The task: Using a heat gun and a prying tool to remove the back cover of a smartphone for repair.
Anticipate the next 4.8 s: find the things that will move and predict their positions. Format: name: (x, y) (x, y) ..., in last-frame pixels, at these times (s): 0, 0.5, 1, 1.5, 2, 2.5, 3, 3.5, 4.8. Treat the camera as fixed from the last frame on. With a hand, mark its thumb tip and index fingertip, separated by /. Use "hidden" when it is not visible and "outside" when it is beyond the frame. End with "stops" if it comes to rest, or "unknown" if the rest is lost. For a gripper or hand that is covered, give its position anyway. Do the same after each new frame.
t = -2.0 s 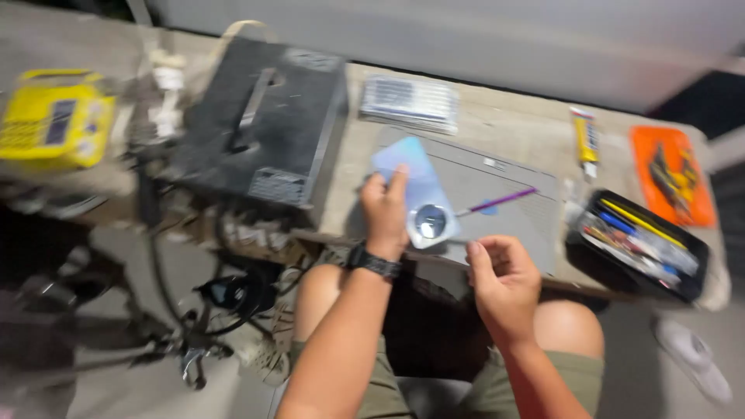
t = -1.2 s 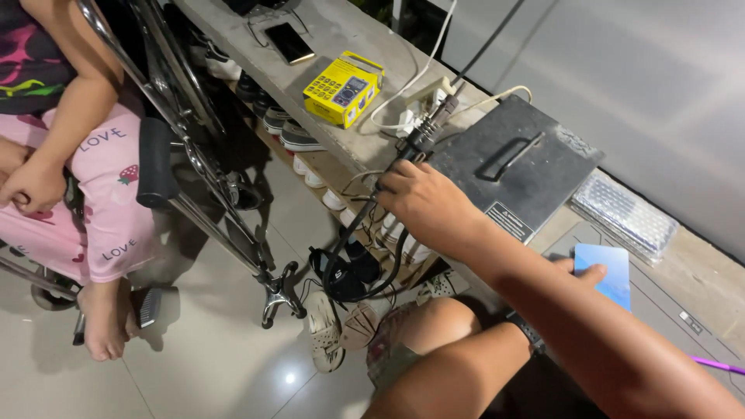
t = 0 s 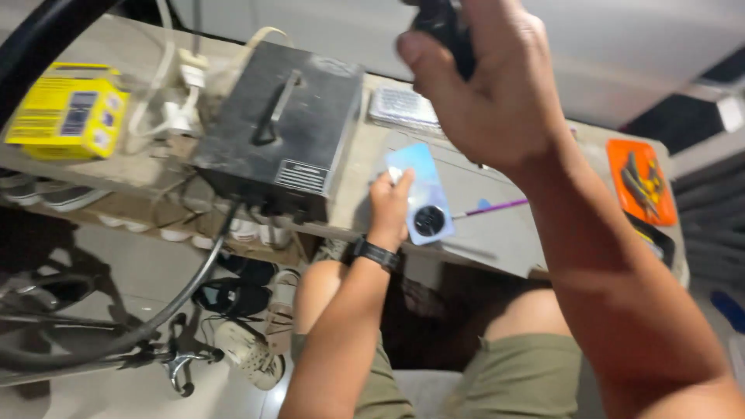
blue smartphone: (420, 193) (443, 207) (444, 207) (446, 208) (445, 207) (442, 201) stops
black heat gun handpiece with hose: (442, 29) (525, 177) (514, 174) (507, 181) (512, 186) (523, 184) (514, 187) (500, 194) (519, 176)
purple-handled prying tool: (494, 208) (497, 233) (492, 236) (493, 235) hidden hidden hidden hidden (496, 231)
left hand: (411, 171)/(410, 176) (435, 182)/(434, 195) (437, 182)/(441, 193) (439, 184)/(435, 195) (437, 182)/(432, 196) (436, 183)/(429, 201) (435, 181)/(428, 198) (436, 181)/(432, 197) (437, 182)/(439, 193)
right hand: (414, 41)/(436, 49) (536, 130)/(532, 145) (527, 135)/(522, 147) (509, 141)/(505, 146) (517, 151)/(512, 156) (536, 143)/(530, 149) (521, 148)/(516, 155) (504, 157)/(501, 166) (543, 133)/(526, 130)

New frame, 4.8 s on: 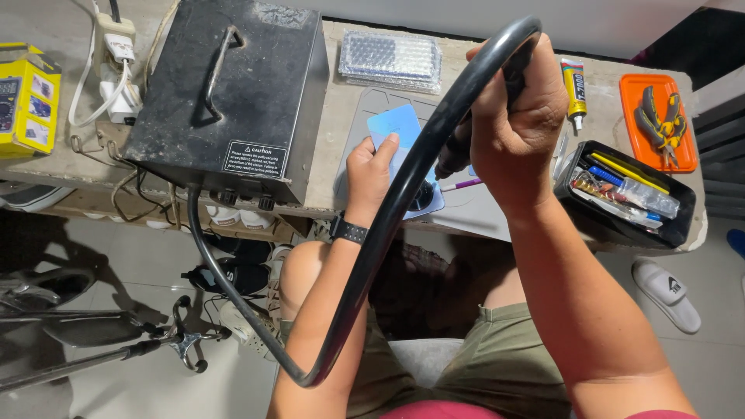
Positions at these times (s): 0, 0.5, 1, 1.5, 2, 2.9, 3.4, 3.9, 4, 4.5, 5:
black heat gun handpiece with hose: (471, 126) (463, 126) (463, 128) (442, 126) (443, 126) (451, 123) (456, 136) (467, 136) (466, 130) (464, 138) (446, 156)
left hand: (393, 137)/(397, 149) (393, 136)/(385, 162) (397, 133)/(390, 158) (399, 136)/(385, 156) (400, 135)/(381, 110) (404, 140)/(401, 147) (403, 134)/(419, 125) (397, 140)/(394, 151) (405, 142)/(398, 134) stops
right hand: (493, 67)/(474, 63) (474, 65)/(471, 77) (467, 55)/(463, 71) (419, 78)/(417, 85) (422, 78)/(422, 87) (448, 71)/(447, 81) (442, 82)/(431, 93) (458, 89)/(447, 98) (464, 84)/(459, 95) (454, 94)/(445, 103) (443, 116)/(432, 117)

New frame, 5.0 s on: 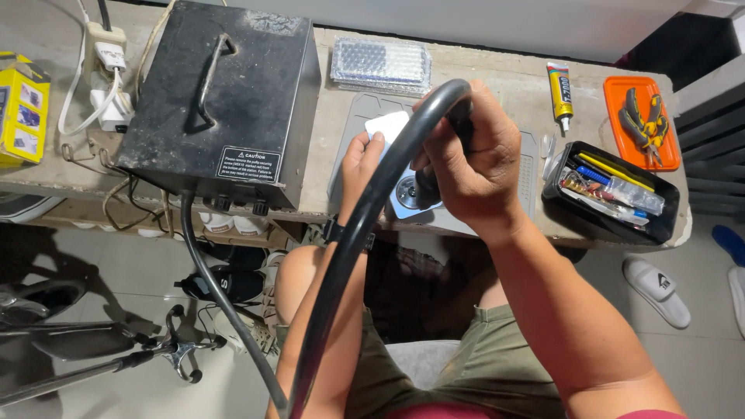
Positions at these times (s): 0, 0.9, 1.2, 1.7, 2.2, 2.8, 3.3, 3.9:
black heat gun handpiece with hose: (438, 157) (417, 156) (429, 157) (460, 138) (459, 146) (414, 156) (412, 146) (455, 145)
purple-handled prying tool: (466, 189) (501, 173) (509, 172) (451, 188) (474, 181) (501, 173) (498, 174) hidden
left hand: (378, 134)/(385, 136) (360, 130)/(384, 130) stops
right hand: (434, 118)/(423, 120) (415, 112)/(406, 115) (426, 113)/(415, 122) (458, 90)/(453, 102) (453, 100)/(448, 111) (411, 106)/(406, 120) (415, 92)/(401, 101) (451, 96)/(446, 110)

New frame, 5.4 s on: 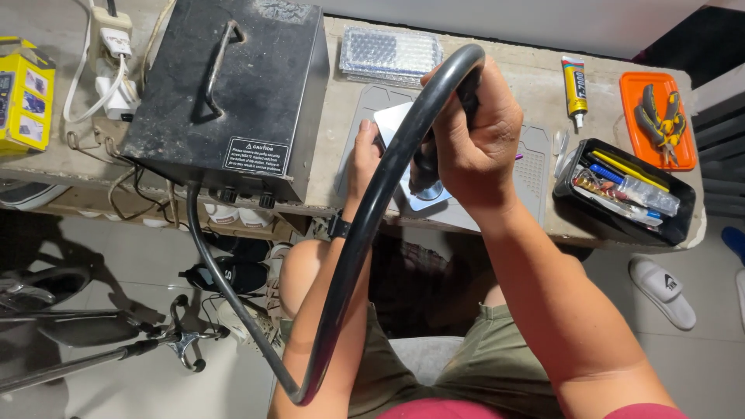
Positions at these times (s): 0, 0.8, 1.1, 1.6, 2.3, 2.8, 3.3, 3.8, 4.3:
black heat gun handpiece with hose: (438, 135) (430, 133) (440, 142) (479, 131) (448, 110) (420, 127) (428, 138) (473, 138) (475, 112)
purple-handled prying tool: (518, 157) (511, 164) (519, 160) (508, 165) (493, 171) (504, 165) (510, 162) (490, 170) (469, 179)
left hand: (368, 119)/(409, 123) (361, 119)/(395, 125) (364, 119)/(400, 126) (362, 121)/(391, 123) (365, 120)/(398, 121) (357, 129)/(377, 130) (364, 125)/(381, 127) (369, 118)/(367, 151) (369, 119)/(373, 150)
right hand: (444, 83)/(429, 90) (439, 75)/(425, 80) (438, 89)/(426, 100) (478, 71)/(471, 87) (460, 46)/(443, 50) (419, 74)/(415, 96) (417, 85)/(413, 102) (467, 80)/(457, 96) (476, 46)/(472, 57)

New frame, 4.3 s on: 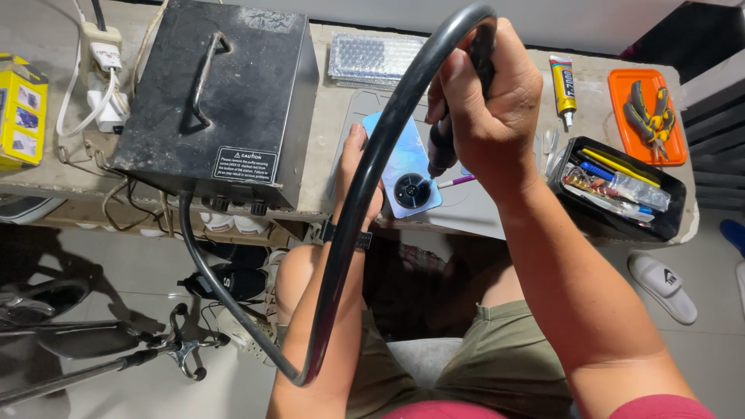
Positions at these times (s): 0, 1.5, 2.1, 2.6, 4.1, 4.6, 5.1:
blue smartphone: (404, 163) (396, 168) (399, 160) (405, 161) (398, 160) (422, 171) (406, 176)
black heat gun handpiece with hose: (454, 116) (403, 137) (453, 147) (458, 116) (101, 141) stops
purple-handled prying tool: (459, 180) (496, 167) (478, 175) (462, 181) hidden (488, 194) (483, 195)
left hand: (358, 124)/(363, 155) (361, 123)/(377, 123) (359, 123)/(395, 114) (363, 122)/(398, 123) (355, 138)/(382, 140) (384, 128)/(403, 135) (369, 129)/(387, 129)
right hand: (451, 52)/(448, 62) (388, 84)/(386, 101) (446, 96)/(441, 112) (457, 51)/(450, 69) (100, 221)/(74, 232) (175, 339)/(151, 333) (239, 205)/(235, 199)

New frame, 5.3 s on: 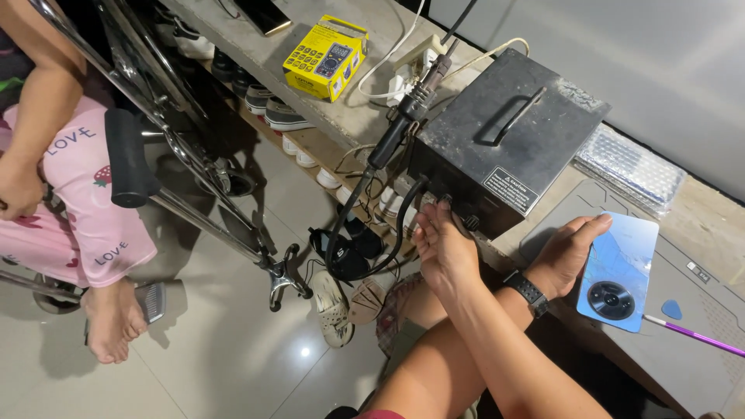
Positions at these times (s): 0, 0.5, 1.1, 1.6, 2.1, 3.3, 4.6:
blue smartphone: (618, 272) (619, 275) (610, 258) (632, 251) (622, 253) (605, 250) (622, 256)
left hand: (621, 214)/(615, 221) (627, 220)/(621, 227) (624, 237)/(603, 221) (669, 264)/(623, 226) (664, 265)/(614, 227) (647, 253)/(592, 217) (659, 264)/(610, 224)
right hand: (442, 204)/(437, 205) (437, 219)/(444, 214) (664, 359)/(663, 349) (663, 312)/(673, 307) (658, 320)/(665, 314) (657, 306)/(664, 305) (653, 323)/(657, 321)

